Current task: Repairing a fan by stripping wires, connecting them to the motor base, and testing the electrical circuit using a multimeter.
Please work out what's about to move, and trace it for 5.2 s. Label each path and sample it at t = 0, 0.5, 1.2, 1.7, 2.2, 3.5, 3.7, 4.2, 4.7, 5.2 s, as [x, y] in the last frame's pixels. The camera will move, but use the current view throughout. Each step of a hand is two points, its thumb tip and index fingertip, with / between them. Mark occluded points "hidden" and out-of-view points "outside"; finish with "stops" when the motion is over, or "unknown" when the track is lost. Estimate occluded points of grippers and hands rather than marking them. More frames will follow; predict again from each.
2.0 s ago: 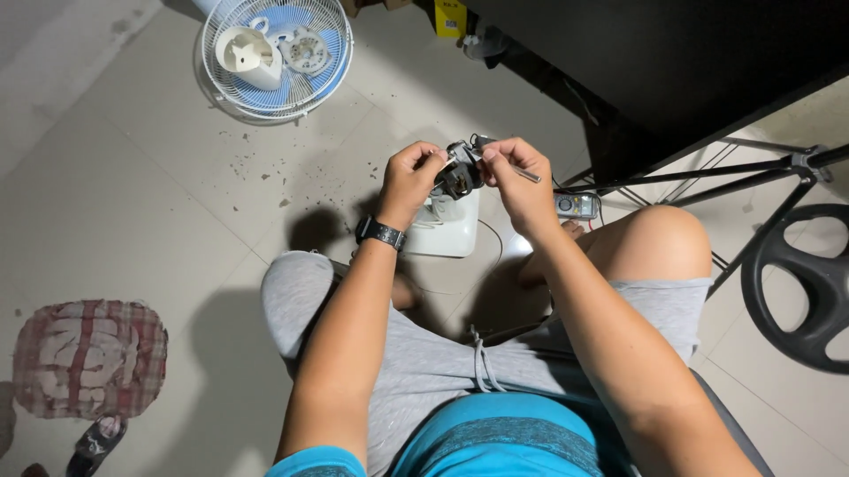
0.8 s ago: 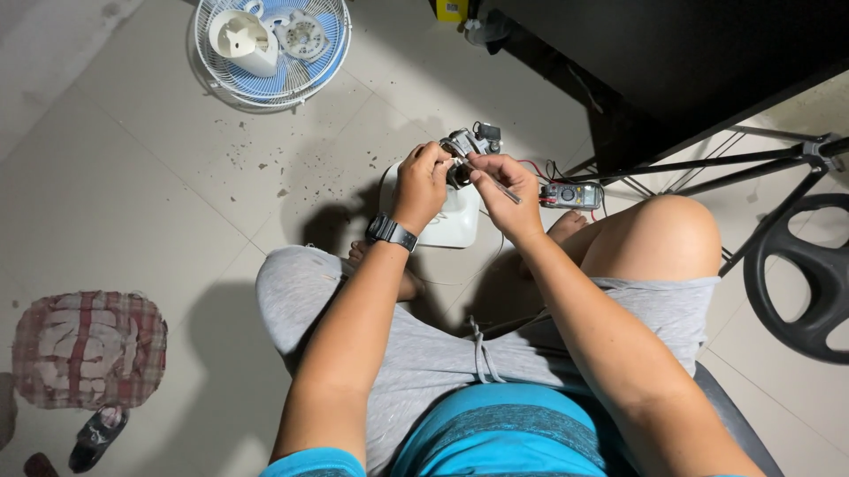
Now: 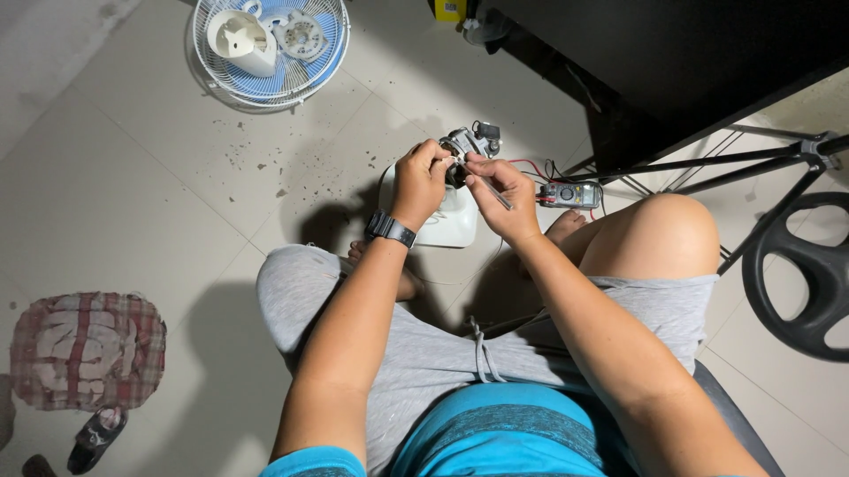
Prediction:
silver craft knife: [491, 189] [485, 194] [479, 200] [479, 196] [481, 177] [517, 122] [525, 124] [558, 113] [596, 87] [554, 106]
small white and black wire piece: [455, 159] [454, 160] [454, 158] [454, 158] [453, 160] [466, 127] [481, 131] [509, 119] [509, 129] [502, 126]
left hand: [451, 159]/[448, 159] [449, 159]/[447, 159] [448, 158]/[446, 158] [449, 156]/[447, 159] [449, 161]/[447, 159] [460, 134]/[461, 125] [476, 144]/[480, 136] [504, 130]/[501, 123] [505, 139]/[504, 138] [520, 142]/[516, 140]
right hand: [466, 178]/[467, 170] [463, 179]/[464, 177] [461, 179]/[462, 177] [462, 180]/[462, 171] [468, 157]/[459, 150] [481, 121]/[475, 116] [488, 121]/[489, 121] [515, 107]/[520, 116] [556, 82]/[559, 63] [516, 110]/[514, 108]

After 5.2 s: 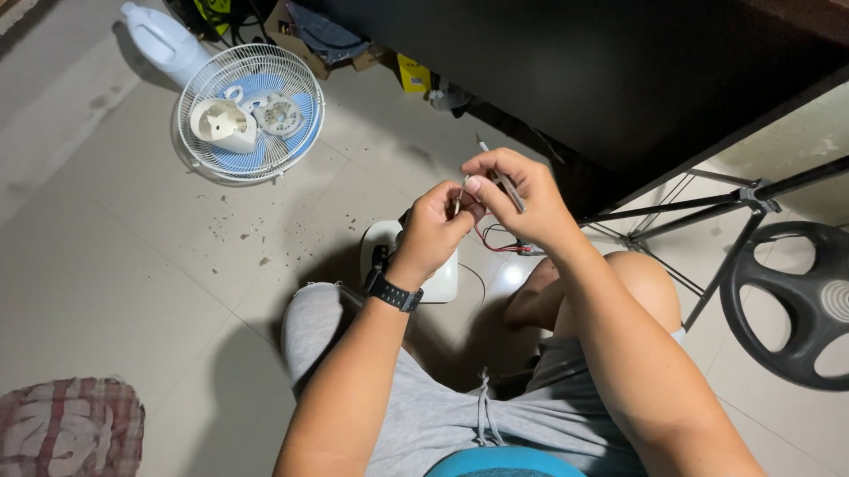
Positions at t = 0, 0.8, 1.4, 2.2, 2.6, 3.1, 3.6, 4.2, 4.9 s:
silver craft knife: [503, 178] [509, 182] [526, 152] [509, 148] [497, 166] [496, 166] [497, 156] [488, 165] [472, 182]
small white and black wire piece: [460, 195] [467, 185] [451, 173] [450, 164] [474, 171] [471, 173] [452, 158] [450, 155] [459, 164]
left hand: [479, 207]/[476, 205] [469, 187]/[465, 194] [450, 180]/[453, 186] [447, 167]/[455, 172] [466, 181]/[465, 168] [465, 185]/[462, 174] [451, 173]/[452, 168] [443, 168]/[449, 164] [452, 181]/[459, 181]
right hand: [470, 182]/[468, 180] [476, 179]/[477, 189] [479, 178]/[508, 119] [490, 160]/[494, 137] [479, 174]/[476, 176] [476, 174]/[475, 181] [499, 161]/[482, 156] [493, 169]/[476, 161] [469, 183]/[464, 173]

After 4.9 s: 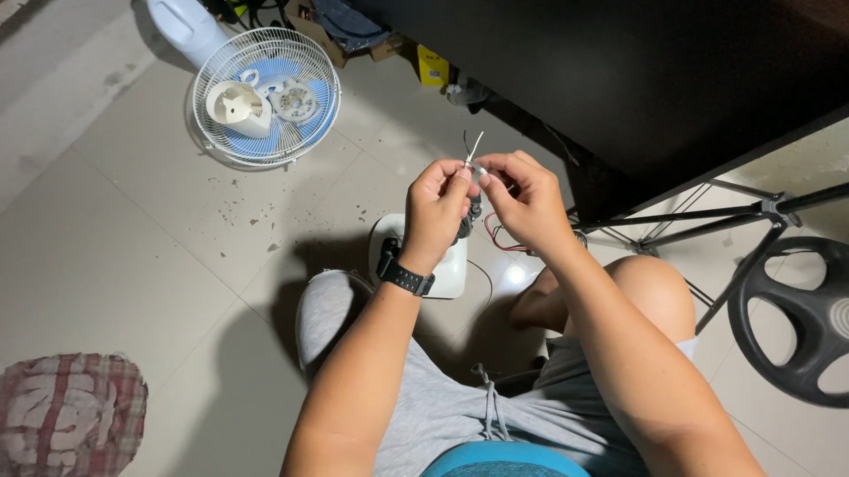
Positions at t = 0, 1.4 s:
small white and black wire piece: [471, 154] [452, 159]
left hand: [463, 171]/[471, 171] [443, 180]/[455, 173]
right hand: [481, 175]/[476, 164] [492, 168]/[489, 150]

